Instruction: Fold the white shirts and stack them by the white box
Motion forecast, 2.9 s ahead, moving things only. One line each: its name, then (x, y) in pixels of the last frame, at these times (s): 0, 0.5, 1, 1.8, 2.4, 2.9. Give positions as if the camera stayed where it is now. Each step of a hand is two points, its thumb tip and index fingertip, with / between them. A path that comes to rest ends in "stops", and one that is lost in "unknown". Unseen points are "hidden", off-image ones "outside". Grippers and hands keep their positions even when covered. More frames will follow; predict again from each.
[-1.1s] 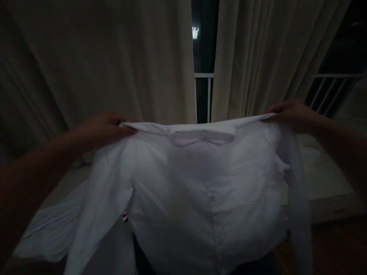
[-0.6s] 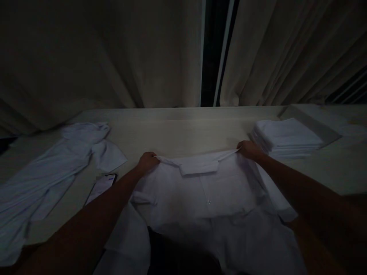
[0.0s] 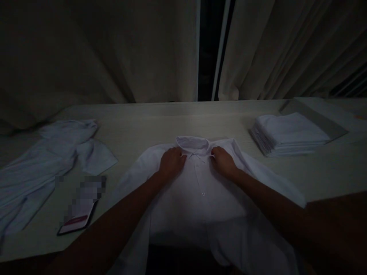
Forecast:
white long-sleeved collared shirt: (204, 202) (199, 206) (196, 212) (198, 204) (197, 203) (198, 212)
left hand: (184, 157)/(181, 153) (186, 181)/(180, 166) (175, 175)/(167, 165) (176, 168)/(167, 158) (157, 164)/(151, 159) (171, 195)/(167, 181)
right hand: (214, 155)/(212, 151) (204, 176)/(208, 163) (219, 161)/(219, 154) (219, 157)/(221, 148) (234, 157)/(234, 151) (258, 182)/(266, 171)

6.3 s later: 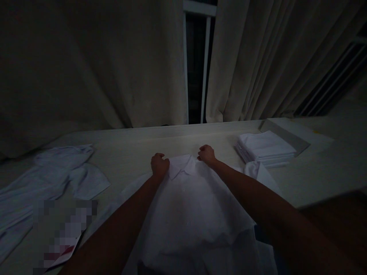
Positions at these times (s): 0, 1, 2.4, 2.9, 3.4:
white long-sleeved collared shirt: (189, 214) (186, 214) (191, 230) (189, 229) (187, 253)
left hand: (167, 160)/(166, 155) (179, 171)/(171, 162) unknown

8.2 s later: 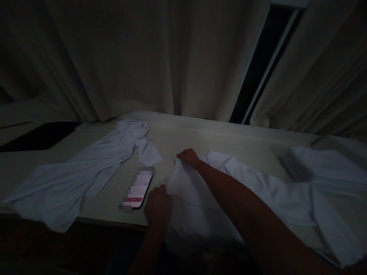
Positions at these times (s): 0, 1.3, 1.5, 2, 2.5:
white long-sleeved collared shirt: (221, 210) (230, 208) (231, 207) (238, 211) (228, 207)
left hand: (166, 195)/(167, 194) (198, 187)/(192, 171) (199, 187)/(193, 172) (203, 190)/(198, 176) (202, 191)/(199, 179)
right hand: (177, 154)/(179, 154) (263, 194)/(262, 180) (268, 191)/(266, 180) (322, 214)/(325, 206) (336, 218)/(331, 220)

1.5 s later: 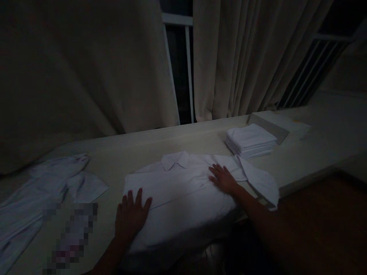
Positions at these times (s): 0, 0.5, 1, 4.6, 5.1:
white long-sleeved collared shirt: (183, 206) (188, 206) (185, 207) (181, 204) (175, 208)
left hand: (149, 202)/(141, 190) (151, 203)/(146, 191) (150, 206)/(148, 195) (134, 179)/(130, 183) (129, 185)/(125, 181)
right hand: (212, 177)/(211, 168) (249, 177)/(251, 170) (257, 176)/(257, 178) (205, 154)/(208, 152) unknown

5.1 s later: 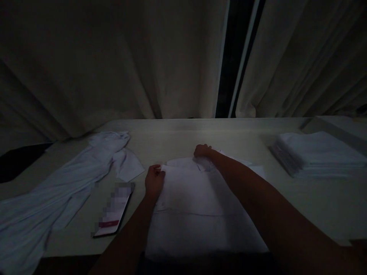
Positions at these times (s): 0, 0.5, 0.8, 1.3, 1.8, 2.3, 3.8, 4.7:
white long-sleeved collared shirt: (206, 210) (207, 207) (207, 206) (215, 209) (212, 211) (224, 209) (234, 204) (235, 205)
left hand: (164, 171)/(160, 167) (160, 171)/(155, 166) (158, 170)/(155, 167) (158, 192)/(150, 186) (158, 208)/(155, 208) (180, 181)/(177, 175) (259, 158)/(261, 161) (212, 183)/(207, 170)

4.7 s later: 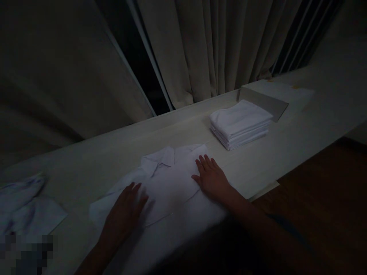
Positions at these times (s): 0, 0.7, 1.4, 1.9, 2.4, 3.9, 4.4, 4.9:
white long-sleeved collared shirt: (171, 210) (160, 215) (159, 214) (166, 210) (161, 213) (156, 218) (159, 220) (159, 225)
left hand: (144, 197)/(141, 184) (119, 215)/(112, 200) (111, 179)/(112, 176) (142, 158)/(141, 161) (124, 172)/(122, 176) outside outside outside
right hand: (194, 177)/(197, 162) (180, 180)/(188, 168) (166, 151)/(169, 146) (157, 152)/(159, 150) (171, 151)/(175, 150) (207, 192)/(209, 175) (236, 210)/(237, 201) (231, 243)/(227, 236)

